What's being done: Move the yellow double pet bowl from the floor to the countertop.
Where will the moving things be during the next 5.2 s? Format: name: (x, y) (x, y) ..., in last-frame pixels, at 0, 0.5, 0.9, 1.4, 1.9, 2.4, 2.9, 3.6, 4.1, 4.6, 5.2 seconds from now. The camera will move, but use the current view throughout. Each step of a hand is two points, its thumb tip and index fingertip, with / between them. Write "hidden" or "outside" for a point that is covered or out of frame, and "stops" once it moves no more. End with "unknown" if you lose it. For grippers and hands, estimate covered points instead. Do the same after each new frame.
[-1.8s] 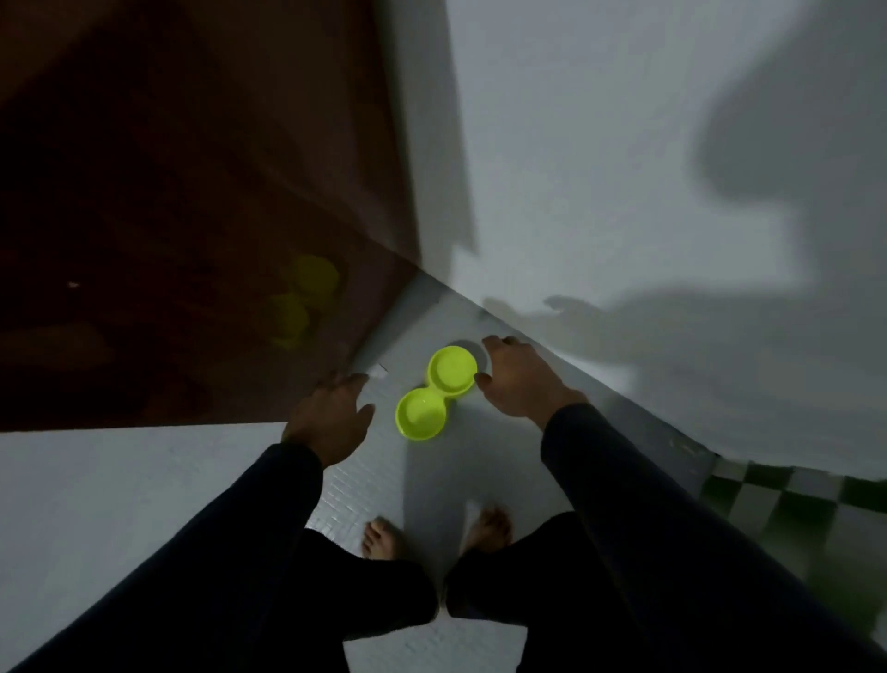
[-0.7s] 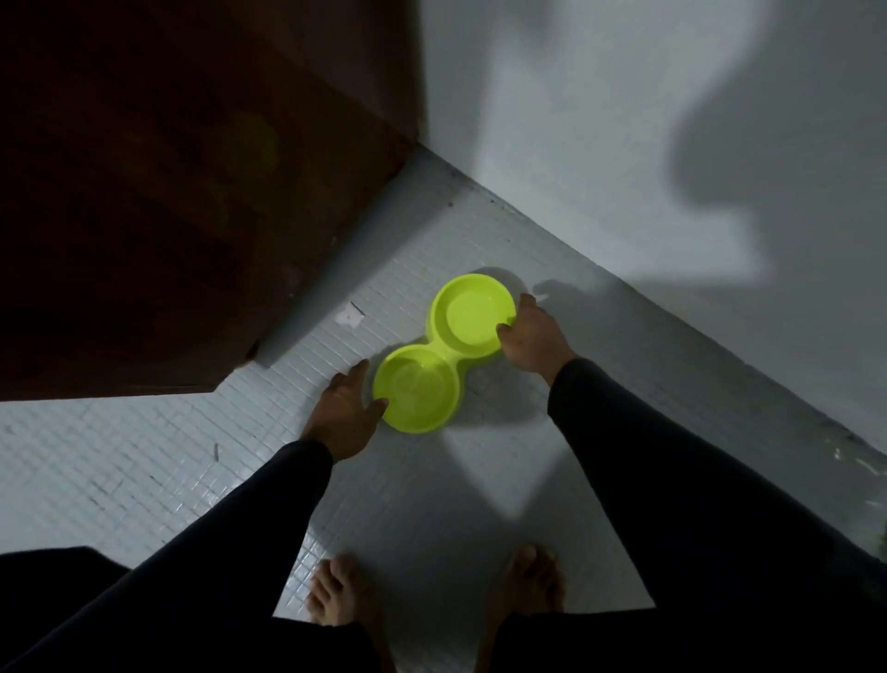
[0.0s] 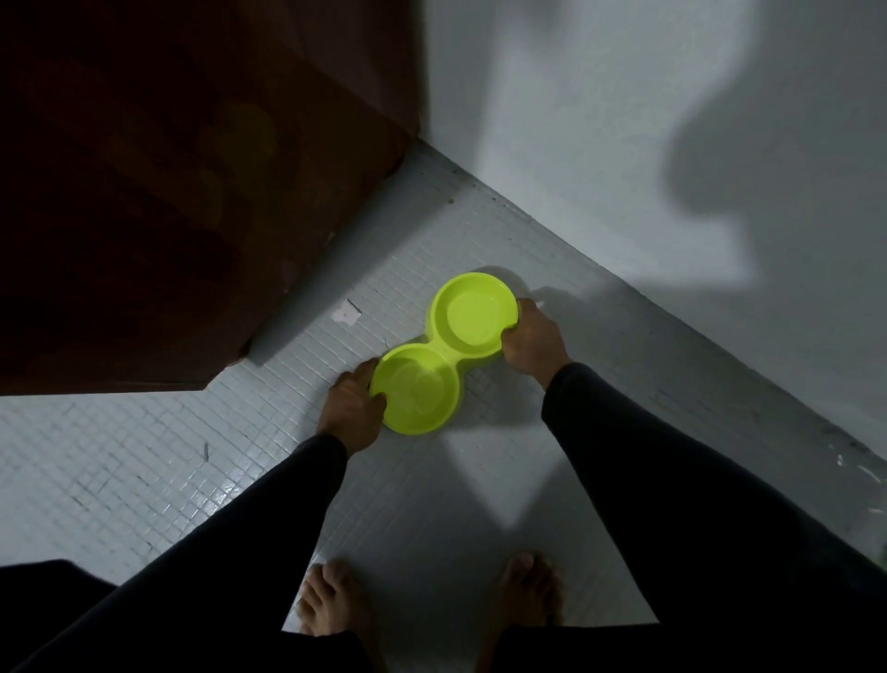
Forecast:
yellow double pet bowl: (445, 352) (436, 356) (432, 355) (450, 322) (556, 269) hidden hidden hidden hidden hidden hidden
left hand: (380, 400)/(373, 363) (352, 363)/(364, 331) (341, 322)/(341, 311) (338, 289)/(354, 286) (295, 207)/(336, 203) unknown
right hand: (510, 336)/(516, 313) (502, 323)/(511, 297) (525, 334)/(514, 324) (558, 303)/(544, 295) (767, 253)/(700, 255) unknown

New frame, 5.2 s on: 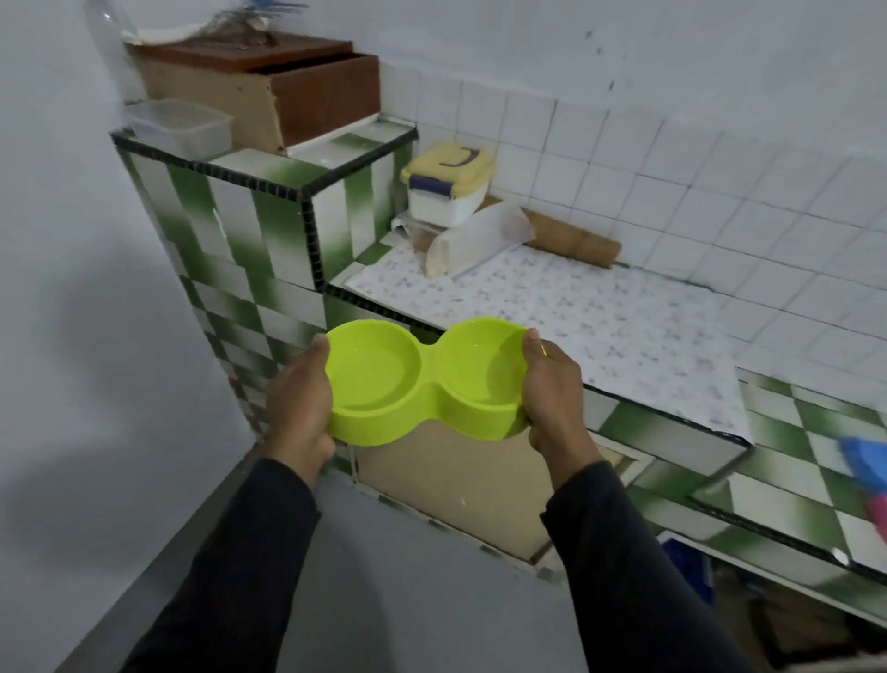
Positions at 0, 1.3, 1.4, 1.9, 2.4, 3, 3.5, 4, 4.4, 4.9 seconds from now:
yellow double pet bowl: (428, 376) outside outside outside outside outside outside outside outside outside
left hand: (322, 336)/(321, 346) outside outside outside outside outside outside outside outside outside
right hand: (537, 329)/(529, 336) outside outside outside outside outside outside outside outside outside

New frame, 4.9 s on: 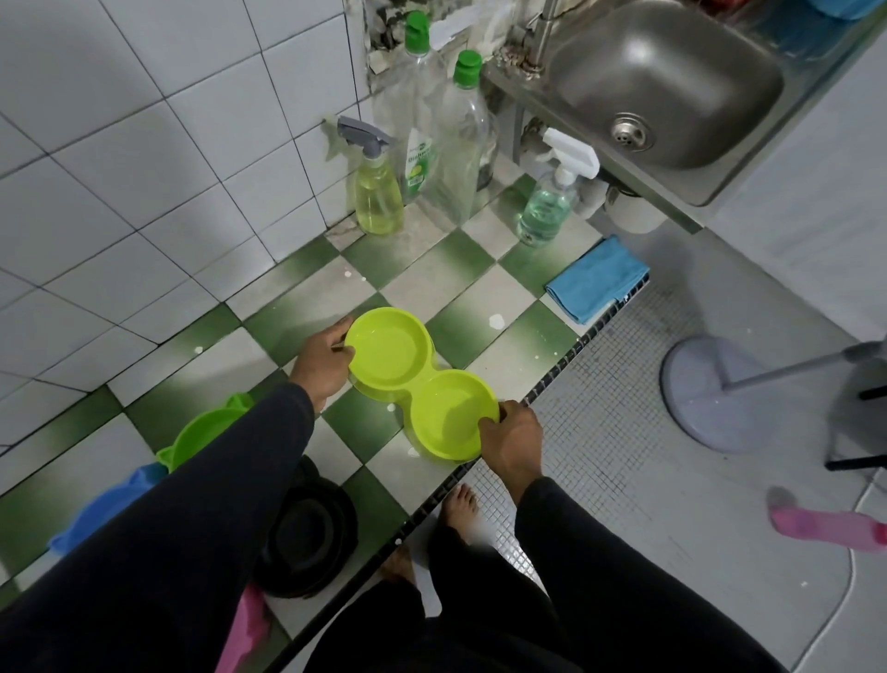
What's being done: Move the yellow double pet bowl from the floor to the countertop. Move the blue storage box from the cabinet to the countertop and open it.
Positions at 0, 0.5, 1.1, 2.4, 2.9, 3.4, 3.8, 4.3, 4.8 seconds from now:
left hand: (347, 355)/(354, 321) (357, 350)/(345, 321) (337, 397)/(316, 357) outside outside outside outside outside outside
right hand: (486, 423)/(490, 421) (484, 420)/(502, 396) (474, 402)/(489, 369) outside outside outside outside outside (300, 659)/(293, 628)

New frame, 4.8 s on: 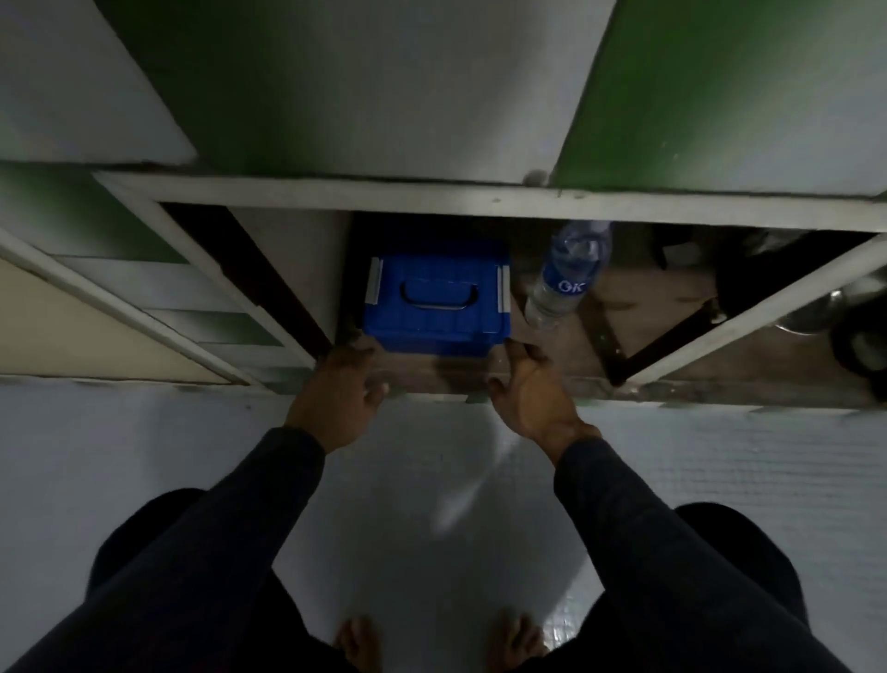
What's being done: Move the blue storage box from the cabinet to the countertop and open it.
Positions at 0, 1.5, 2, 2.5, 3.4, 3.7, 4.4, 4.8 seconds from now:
blue storage box: (438, 298) (437, 298) (438, 299) (434, 341) (400, 519) hidden hidden hidden
left hand: (379, 387)/(367, 356) (406, 278)/(376, 246) (410, 284)/(378, 250) (402, 331)/(367, 292) (313, 485)/(234, 373) (55, 508)/outside unknown
right hand: (491, 386)/(503, 351) (466, 285)/(496, 257) (467, 287)/(495, 257) (465, 332)/(495, 298) (516, 477)/(584, 373) (630, 484)/(759, 242) unknown

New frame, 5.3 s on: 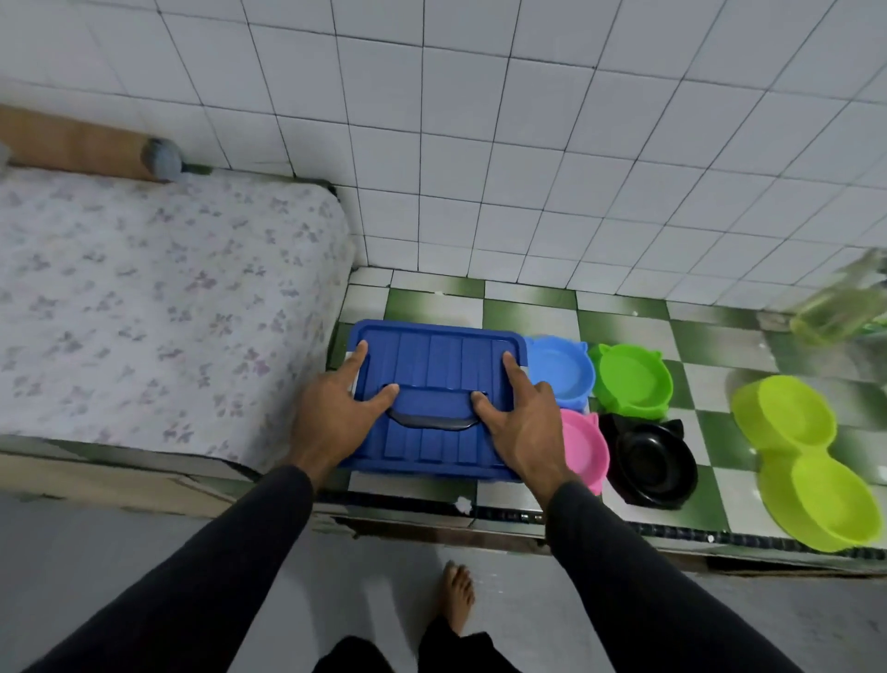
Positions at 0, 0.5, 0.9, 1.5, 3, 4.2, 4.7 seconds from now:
blue storage box: (434, 398) (435, 343) (432, 321) (432, 315) (424, 334) stops
left hand: (393, 383)/(355, 337) (397, 326)/(367, 288) (398, 303)/(369, 269) (400, 297)/(373, 264) (419, 625)/(409, 583) (493, 614)/(480, 571) (488, 560)/(477, 524)
right hand: (476, 389)/(513, 348) (474, 332)/(505, 298) (467, 310)/(498, 277) (465, 304)/(496, 275) (566, 630)/(569, 616) (547, 605)/(555, 592) (522, 548)/(532, 530)

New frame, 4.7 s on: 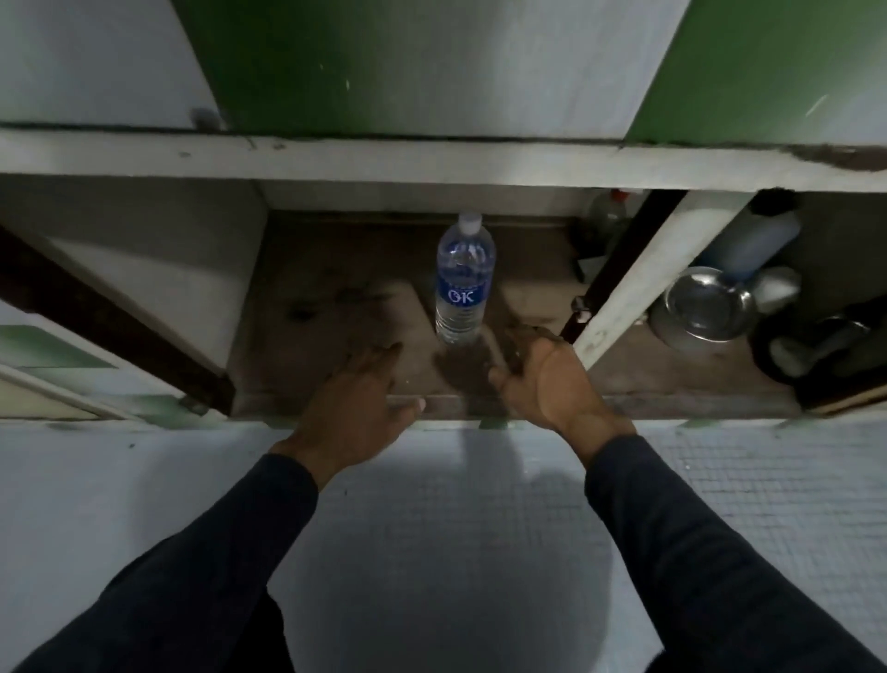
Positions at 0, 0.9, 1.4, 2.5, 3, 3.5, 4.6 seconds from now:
clear water bottle with blue label: (463, 282) (461, 276) (464, 277) (466, 398) (514, 516) hidden hidden
left hand: (421, 396)/(399, 340) (473, 314)/(452, 264) (487, 310)/(464, 267) (477, 451)/(462, 391) (552, 583)/(489, 469) unknown
right hand: (489, 366)/(507, 339) (430, 257)/(468, 245) (439, 262)/(461, 235) (438, 382)/(471, 347) (443, 457)/(505, 377) unknown

